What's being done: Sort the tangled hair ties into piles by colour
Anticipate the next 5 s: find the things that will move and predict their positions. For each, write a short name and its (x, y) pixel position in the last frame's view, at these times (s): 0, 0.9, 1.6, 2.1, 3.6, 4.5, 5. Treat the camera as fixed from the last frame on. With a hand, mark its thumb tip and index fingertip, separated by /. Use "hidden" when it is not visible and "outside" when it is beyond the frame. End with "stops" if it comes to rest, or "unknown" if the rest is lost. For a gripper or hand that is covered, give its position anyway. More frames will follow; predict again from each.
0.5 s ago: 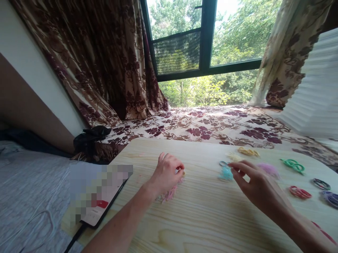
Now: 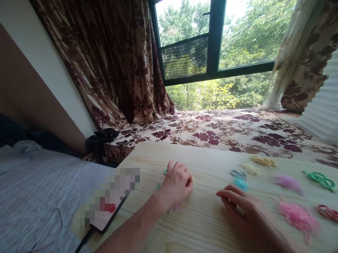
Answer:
small yellow hair tie: (196, 185) (210, 195) (215, 200) (215, 197) (218, 201) (268, 163) (268, 164)
left hand: (189, 181)/(191, 185) (208, 194)/(209, 189) (211, 197)/(214, 194) (214, 199)/(213, 201) (211, 196)/(211, 200) (205, 186)/(205, 191) (207, 191)/(207, 195)
right hand: (222, 197)/(214, 199) (215, 200)/(208, 196) (216, 197)/(216, 205) (216, 196)/(217, 205) (219, 199)/(225, 210) (272, 152)/(269, 150) (244, 176)/(238, 175)

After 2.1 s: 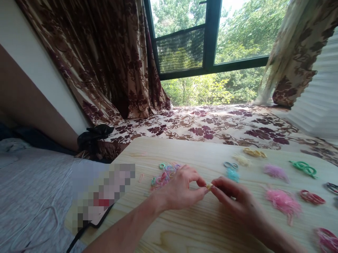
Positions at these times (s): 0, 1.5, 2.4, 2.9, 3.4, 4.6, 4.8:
small yellow hair tie: (209, 187) (211, 191) (259, 154) stops
left hand: (208, 189)/(207, 191) (205, 186)/(205, 190) (200, 177)/(199, 182) (201, 182)/(202, 186) (207, 190)/(208, 195) stops
right hand: (210, 186)/(211, 195) (212, 189)/(218, 199) (263, 144)/(261, 142) (236, 167)/(231, 166) (217, 192)/(213, 194) (219, 189)/(214, 191) (217, 191)/(213, 194)

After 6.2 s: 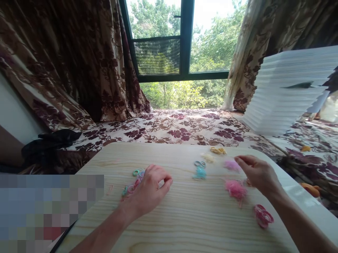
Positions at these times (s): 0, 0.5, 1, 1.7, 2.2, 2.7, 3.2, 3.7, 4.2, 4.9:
small lavender hair tie: hidden hidden hidden hidden hidden hidden (152, 170) (159, 172) (178, 190) (181, 193)
left hand: (170, 179)/(170, 185) (163, 171)/(163, 177) (152, 166)/(154, 170) (151, 171)/(154, 172) (151, 170)/(153, 174) (150, 170)/(153, 173) (152, 166)/(154, 171) (159, 167)/(160, 172) (178, 187)/(179, 189) (179, 194)/(180, 193)
right hand: (236, 158)/(233, 160) (237, 162)/(235, 163) (231, 158)/(229, 157) (186, 194)/(182, 196) (186, 194)/(182, 196) (186, 194)/(181, 195) (187, 193)/(182, 196) (186, 194)/(182, 197) (183, 190)/(183, 190) (182, 192)/(184, 199)

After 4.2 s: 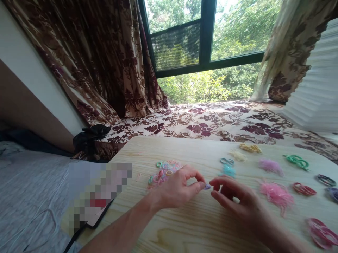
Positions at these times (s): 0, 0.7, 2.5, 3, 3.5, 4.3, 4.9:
left hand: (205, 184)/(206, 186) (206, 191)/(207, 190) (189, 171)/(193, 174) (189, 171)/(192, 174) (178, 160)/(182, 161) (182, 167)/(184, 169) (182, 165)/(183, 170)
right hand: (211, 188)/(209, 188) (210, 189)/(212, 197) unknown

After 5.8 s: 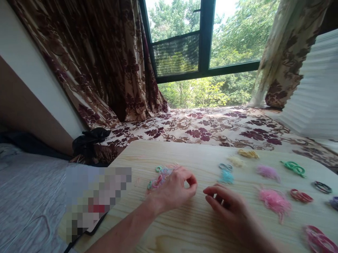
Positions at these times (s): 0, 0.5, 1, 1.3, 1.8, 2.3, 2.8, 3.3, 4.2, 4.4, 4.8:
thin pink elastic band: hidden (204, 194) (206, 195) (207, 195) (210, 192) (210, 194) (206, 194) (210, 194) (275, 190) hidden hidden
left hand: (194, 183)/(196, 187) (201, 191)/(205, 195) (202, 193)/(204, 194) (193, 191)/(197, 193) (206, 195)/(206, 197) (207, 193)/(209, 203) (204, 190)/(205, 198) (204, 190)/(206, 199) (188, 175)/(187, 182) (188, 174)/(188, 182) (183, 174)/(185, 180)
right hand: (206, 193)/(202, 196) (204, 193)/(204, 201) (206, 192)/(208, 203) (206, 192)/(208, 202) (209, 188)/(218, 205) (209, 191)/(215, 204) (212, 194)/(207, 188) (211, 194)/(211, 201) (274, 188)/(274, 194) (277, 192)/(276, 198) (271, 184)/(268, 187)

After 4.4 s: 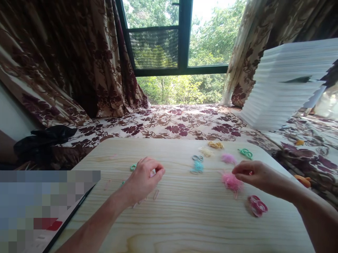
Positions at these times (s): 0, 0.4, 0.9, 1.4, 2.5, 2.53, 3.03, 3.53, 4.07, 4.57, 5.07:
thin pinkish-purple elastic band: (155, 195) (155, 195) (155, 195) hidden (173, 183) (174, 183) (180, 184) (182, 183) (229, 151) (233, 155) hidden
left hand: (163, 168)/(163, 176) (159, 168)/(160, 175) (153, 185)/(159, 187) (155, 185)/(156, 193) (173, 178)/(172, 179) (173, 178)/(173, 178) (179, 181)/(177, 179) (175, 177)/(176, 178) (169, 169)/(170, 171) (167, 166)/(167, 167) (166, 164)/(166, 166)
right hand: (234, 174)/(233, 178) (230, 168)/(229, 171) (184, 194)/(182, 200) (186, 193)/(184, 200) (182, 187)/(178, 190) (181, 188)/(177, 190) (176, 188)/(180, 198) (182, 182)/(182, 189) (228, 152)/(226, 153) (234, 154)/(231, 155) (233, 156)/(229, 157)

